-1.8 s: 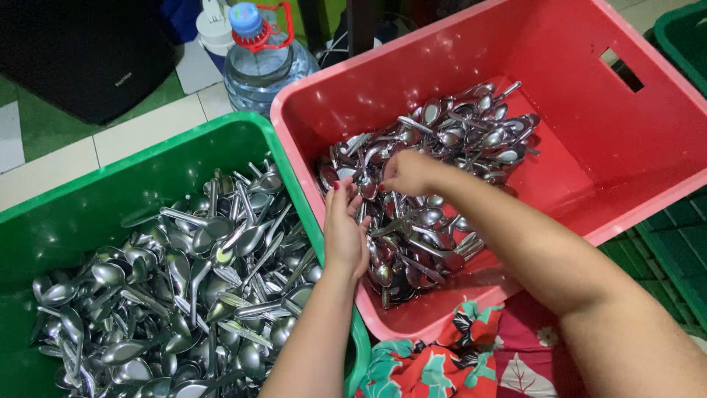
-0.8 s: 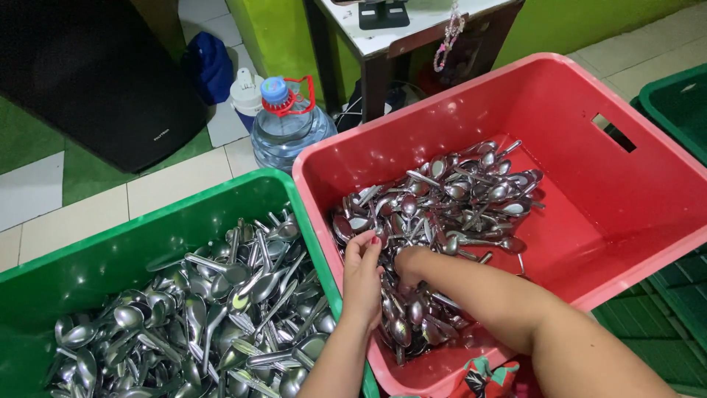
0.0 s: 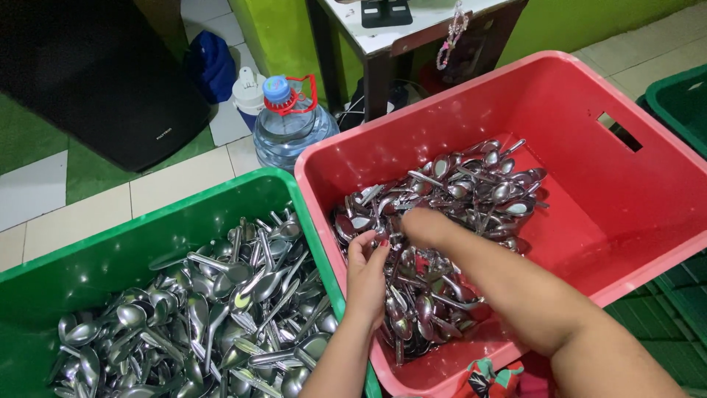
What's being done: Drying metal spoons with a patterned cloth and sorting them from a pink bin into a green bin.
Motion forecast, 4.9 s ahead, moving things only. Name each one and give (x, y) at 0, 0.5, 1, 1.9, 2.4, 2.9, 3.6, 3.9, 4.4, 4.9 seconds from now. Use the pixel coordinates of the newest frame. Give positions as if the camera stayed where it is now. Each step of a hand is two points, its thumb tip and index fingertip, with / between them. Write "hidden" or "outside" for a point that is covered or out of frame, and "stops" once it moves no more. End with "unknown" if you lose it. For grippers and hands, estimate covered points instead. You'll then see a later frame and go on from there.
stack of metal spoons: hidden (381, 257) (382, 267) (411, 284) (416, 289) (405, 277) (383, 265) (390, 272) (383, 259) (385, 262)
metal soup spoon: hidden hidden hidden hidden hidden hidden (436, 208) (415, 236) hidden hidden
left hand: (386, 244)/(375, 232) (387, 248)/(375, 232) (377, 254)/(370, 232) (412, 287)/(411, 274) (409, 300)/(406, 272) (401, 271)/(403, 257) (387, 263)/(381, 250) (382, 249)/(387, 252) (383, 248)/(369, 239) (387, 259)/(375, 234)
right hand: (413, 234)/(410, 237) (386, 246)/(370, 251) (411, 232)/(401, 217) (414, 227)/(414, 226) (393, 214)/(381, 204) (398, 229)/(398, 232) (445, 224)/(436, 223) (414, 249)/(413, 245) (450, 290)/(401, 271) (404, 260)/(399, 243)

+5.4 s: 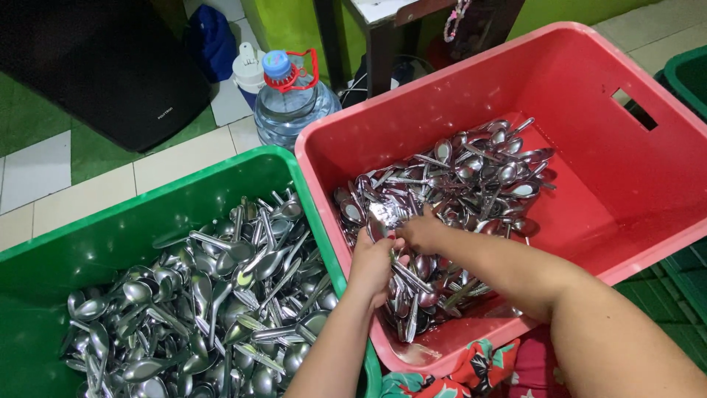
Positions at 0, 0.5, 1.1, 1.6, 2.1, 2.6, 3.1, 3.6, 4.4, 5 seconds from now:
stack of metal spoons: (393, 252) (395, 251) (389, 250) (404, 244) (394, 253) (389, 254) (404, 266) (398, 256) (423, 271) (419, 274)
left hand: (390, 241)/(386, 226) (395, 234)/(377, 228) (382, 242)/(380, 216) (404, 254)/(405, 229) (370, 214)/(377, 219) (395, 244)/(373, 216) (396, 238)/(387, 228) (391, 238)/(367, 228) (419, 290)/(428, 269) (420, 297)/(409, 264)
right hand: (412, 238)/(400, 237) (436, 219)/(433, 221) (421, 232)/(413, 221) (423, 213)/(404, 173) (397, 222)/(394, 219) (397, 208)/(395, 208) (421, 233)/(423, 232) (452, 258)/(438, 257) (363, 226)/(361, 207) (352, 229)/(343, 190)

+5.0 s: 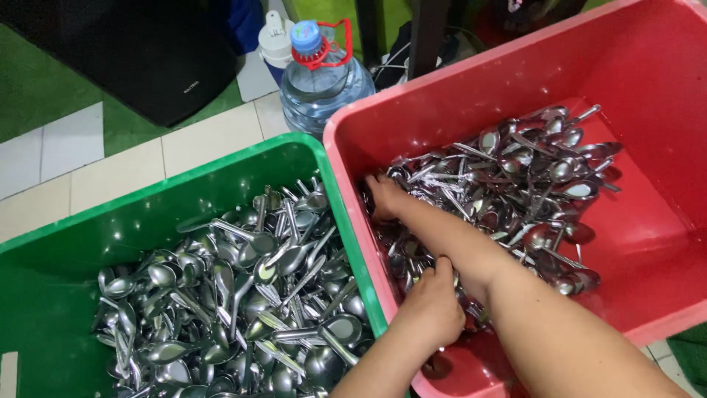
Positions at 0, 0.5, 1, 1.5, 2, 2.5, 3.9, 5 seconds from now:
stack of metal spoons: (455, 285) (455, 284) (450, 280) (431, 265) (434, 267) (429, 258) (422, 256) (431, 258)
metal soup spoon: hidden hidden (396, 198) (449, 216) hidden hidden hidden hidden
left hand: (455, 312)/(444, 272) (443, 301)/(449, 274) (446, 287)/(450, 257) (422, 219)/(415, 218) (429, 224)/(403, 218) (447, 251)/(430, 225) (426, 233)/(413, 209) (425, 248)/(434, 220)
right hand: (378, 221)/(370, 179) (390, 226)/(366, 214) (396, 189)/(401, 181) (443, 204)/(449, 199) (390, 214)/(402, 229) (428, 173)/(411, 201) (452, 201)/(440, 200) (416, 223)/(411, 215)

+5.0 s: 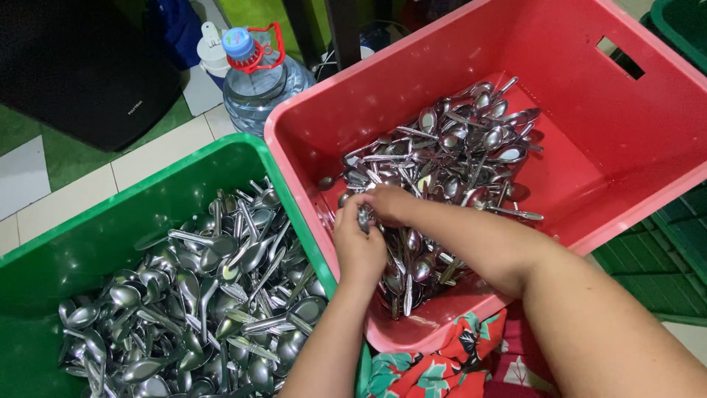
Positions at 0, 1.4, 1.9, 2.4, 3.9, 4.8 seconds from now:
left hand: (372, 226)/(374, 199) (372, 220)/(363, 193) (366, 206)/(349, 194) (376, 211)/(348, 190) (369, 220)/(358, 186) (365, 222)/(347, 192)
right hand: (373, 211)/(368, 205) (401, 219)/(404, 218) (417, 201)/(413, 199) (411, 243)/(407, 242) (360, 234)/(354, 232) (421, 179)/(404, 178)

